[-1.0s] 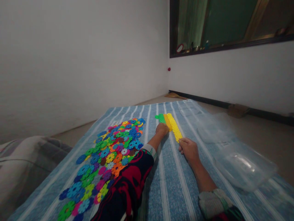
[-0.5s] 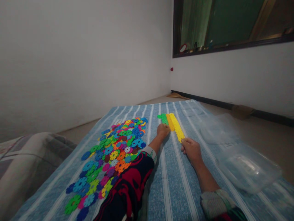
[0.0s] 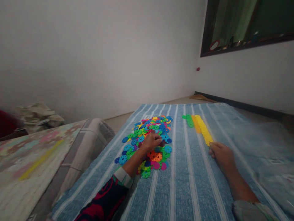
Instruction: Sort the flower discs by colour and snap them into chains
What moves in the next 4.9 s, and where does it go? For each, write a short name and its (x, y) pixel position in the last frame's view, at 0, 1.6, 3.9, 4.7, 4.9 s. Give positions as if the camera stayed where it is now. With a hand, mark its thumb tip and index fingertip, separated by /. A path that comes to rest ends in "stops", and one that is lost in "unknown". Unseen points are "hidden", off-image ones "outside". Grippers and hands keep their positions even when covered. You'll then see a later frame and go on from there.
left hand: (160, 141)/(161, 143) (129, 143)/(130, 139) (139, 141)/(139, 139) (141, 139)/(141, 138) (141, 140)/(142, 137)

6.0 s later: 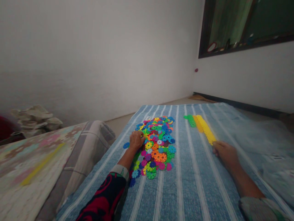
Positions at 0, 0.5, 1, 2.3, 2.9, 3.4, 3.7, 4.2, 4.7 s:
small amber flower disc: (143, 136) (142, 135) (141, 135) hidden (201, 127) (201, 128) stops
right hand: (213, 143)/(213, 147) (213, 142)/(212, 145) (214, 142)/(212, 145) (212, 139)/(210, 142) stops

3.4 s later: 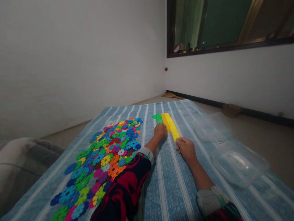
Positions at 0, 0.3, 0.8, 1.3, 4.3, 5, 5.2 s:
left hand: (165, 129)/(166, 129) (163, 130)/(165, 130) (163, 130)/(165, 129) (164, 130)/(166, 129) (115, 177)/(115, 180) (108, 183)/(107, 186) (104, 183)/(106, 184)

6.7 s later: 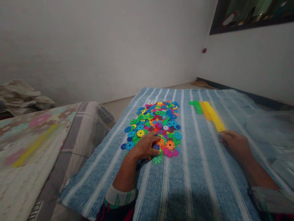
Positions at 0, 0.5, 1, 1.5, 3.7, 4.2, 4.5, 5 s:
left hand: (159, 154)/(161, 140) (161, 148)/(162, 141) (160, 148)/(159, 148) (173, 149)/(173, 140) (162, 136)/(159, 132) (167, 141)/(166, 139) (166, 141)/(164, 140) (152, 128)/(151, 128)

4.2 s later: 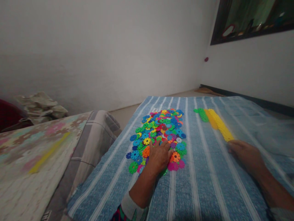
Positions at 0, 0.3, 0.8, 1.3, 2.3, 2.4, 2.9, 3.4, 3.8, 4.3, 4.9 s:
small amber flower disc: hidden hidden hidden hidden (160, 134) (161, 133) (193, 124) (211, 123) (212, 123) stops
left hand: (173, 151)/(172, 148) (172, 150)/(170, 149) (158, 136)/(157, 136) (159, 137)/(158, 138) (158, 135)/(159, 136) (158, 134)/(159, 134) (189, 124)/(191, 123) (206, 121)/(209, 120) (209, 122)/(211, 121) (205, 121)/(208, 122) (155, 130)/(156, 132)

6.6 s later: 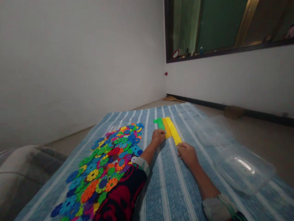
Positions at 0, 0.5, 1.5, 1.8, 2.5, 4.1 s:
left hand: (164, 137)/(166, 135) (166, 135)/(168, 134) (112, 171)/(115, 174) (112, 170)/(114, 172) (113, 163)/(114, 165) (167, 137)/(168, 136)

